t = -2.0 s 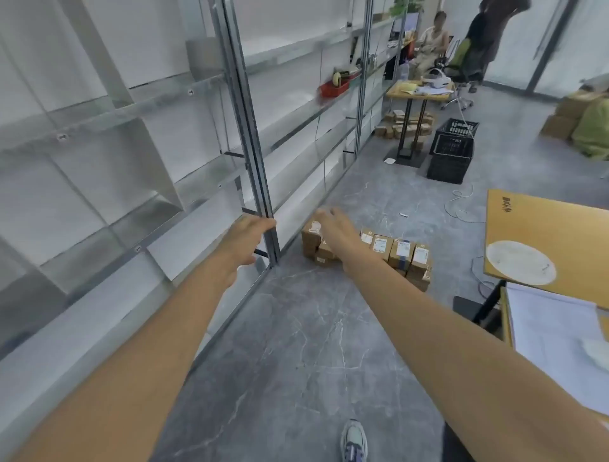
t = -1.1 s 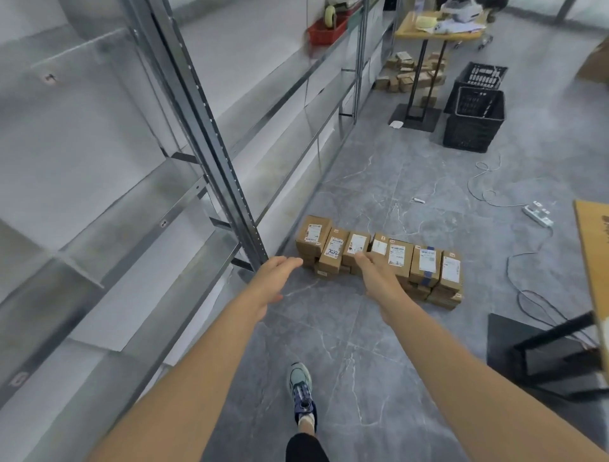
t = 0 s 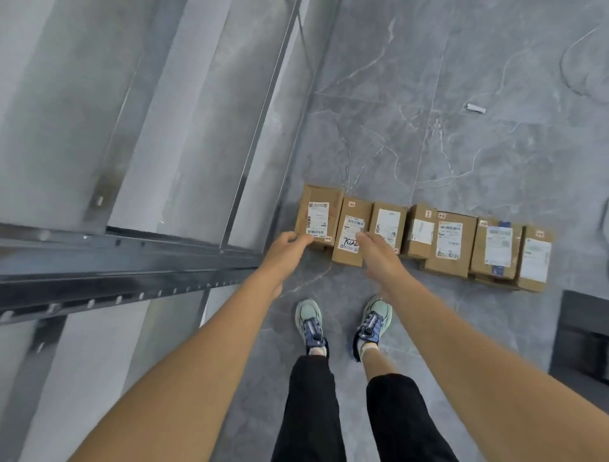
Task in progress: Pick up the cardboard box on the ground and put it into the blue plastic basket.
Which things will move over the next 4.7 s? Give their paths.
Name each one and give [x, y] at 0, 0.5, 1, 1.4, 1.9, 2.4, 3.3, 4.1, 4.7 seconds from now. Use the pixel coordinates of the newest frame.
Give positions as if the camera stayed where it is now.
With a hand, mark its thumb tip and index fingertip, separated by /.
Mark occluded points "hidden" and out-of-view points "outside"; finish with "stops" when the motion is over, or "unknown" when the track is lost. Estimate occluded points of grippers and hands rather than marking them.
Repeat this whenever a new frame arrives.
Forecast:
wide cardboard box with white label: [318, 215] [318, 215] [321, 212] [314, 193] [300, 76] hidden hidden hidden hidden
left hand: [312, 233]/[303, 235] [306, 200]/[307, 206] [303, 193]/[313, 205] [283, 177]/[303, 186] [190, 65]/[254, 56] unknown
right hand: [359, 230]/[364, 231] [341, 211]/[346, 214] [335, 206]/[329, 213] [329, 178]/[329, 185] [353, 23]/[338, 24] unknown

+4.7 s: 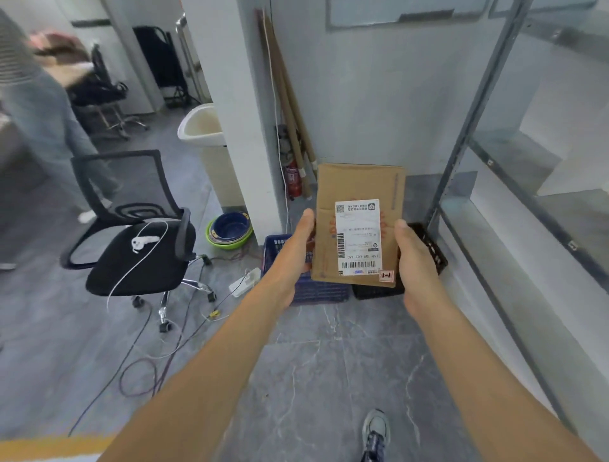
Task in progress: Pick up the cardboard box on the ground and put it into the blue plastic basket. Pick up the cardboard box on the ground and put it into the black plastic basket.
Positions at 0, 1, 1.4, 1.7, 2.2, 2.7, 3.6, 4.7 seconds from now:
wide cardboard box with white label: [358, 225] [283, 181] [277, 206] [283, 230] [285, 251] [282, 258] [288, 201] hidden
left hand: [311, 211]/[333, 221] [270, 197]/[282, 203] [268, 208]/[276, 226] [277, 231]/[279, 248] [282, 253]/[280, 262] [284, 265]/[280, 267] [304, 179]/[300, 179] [407, 34]/[409, 40]
right hand: [400, 225]/[381, 223] [308, 200]/[301, 202] [292, 219]/[292, 224] [296, 240]/[295, 243] [294, 266]/[295, 261] [293, 274]/[295, 268] [313, 180]/[318, 178] [436, 18]/[458, 24]

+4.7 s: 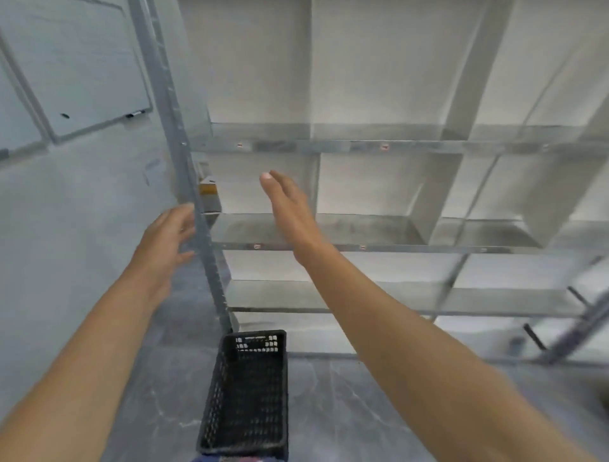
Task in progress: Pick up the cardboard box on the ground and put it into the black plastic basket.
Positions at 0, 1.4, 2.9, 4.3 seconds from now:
left hand: [189, 207]/[199, 212] outside outside outside
right hand: [266, 175]/[269, 171] outside outside outside

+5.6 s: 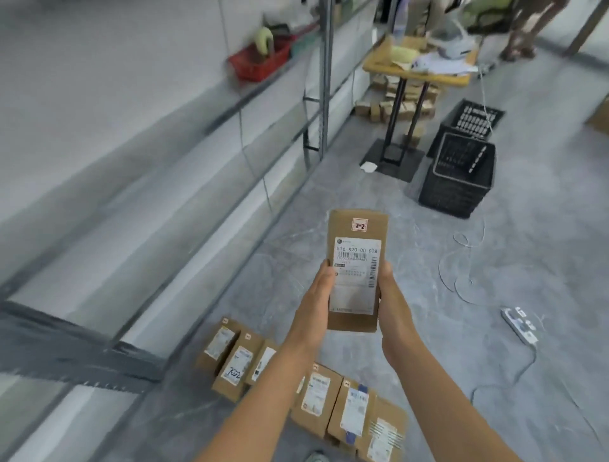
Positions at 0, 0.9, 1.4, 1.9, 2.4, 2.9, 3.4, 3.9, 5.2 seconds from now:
narrow cardboard box with white label: [356, 271] outside hidden hidden hidden hidden hidden hidden hidden
right hand: [388, 263]/[361, 261] outside unknown

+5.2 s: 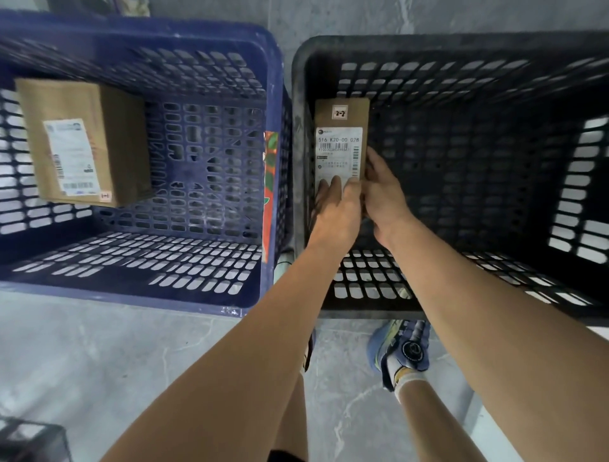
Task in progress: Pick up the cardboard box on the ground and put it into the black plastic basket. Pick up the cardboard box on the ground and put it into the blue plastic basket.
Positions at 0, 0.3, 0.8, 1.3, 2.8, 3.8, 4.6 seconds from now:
narrow cardboard box with white label: [340, 152] [338, 153] [331, 154] [351, 146] hidden hidden hidden
left hand: [355, 176]/[346, 172] [358, 176]/[347, 175] [351, 184]/[338, 177] [409, 143]/[386, 142] unknown
right hand: [355, 183]/[355, 151] [353, 182]/[356, 152] [345, 182]/[351, 155] [418, 143]/[420, 117] unknown

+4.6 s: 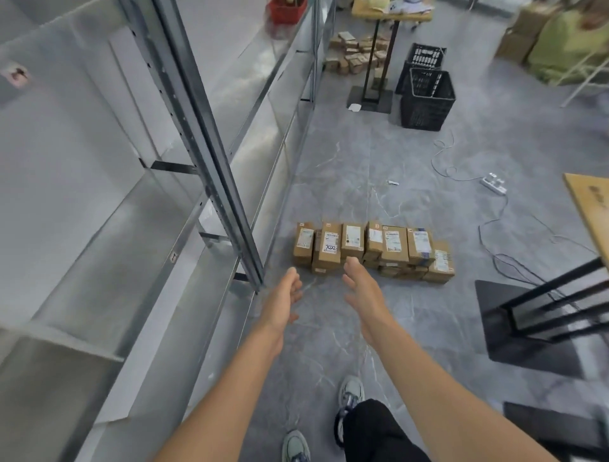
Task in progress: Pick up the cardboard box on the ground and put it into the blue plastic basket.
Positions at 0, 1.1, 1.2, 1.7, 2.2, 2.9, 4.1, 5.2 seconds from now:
cardboard box marked 7022: [329, 245] [329, 245] [329, 245] [331, 242] [325, 234] [323, 122] outside hidden
left hand: [295, 270]/[302, 275] [331, 218]/[329, 230] [330, 221]/[327, 232] [325, 234]/[322, 246] [315, 222]/[322, 231] [313, 114]/[326, 112] outside unknown
right hand: [351, 258]/[349, 260] [351, 222]/[351, 233] [349, 231]/[349, 241] [339, 250]/[337, 250] [331, 233]/[336, 237] [341, 115]/[337, 114] outside unknown

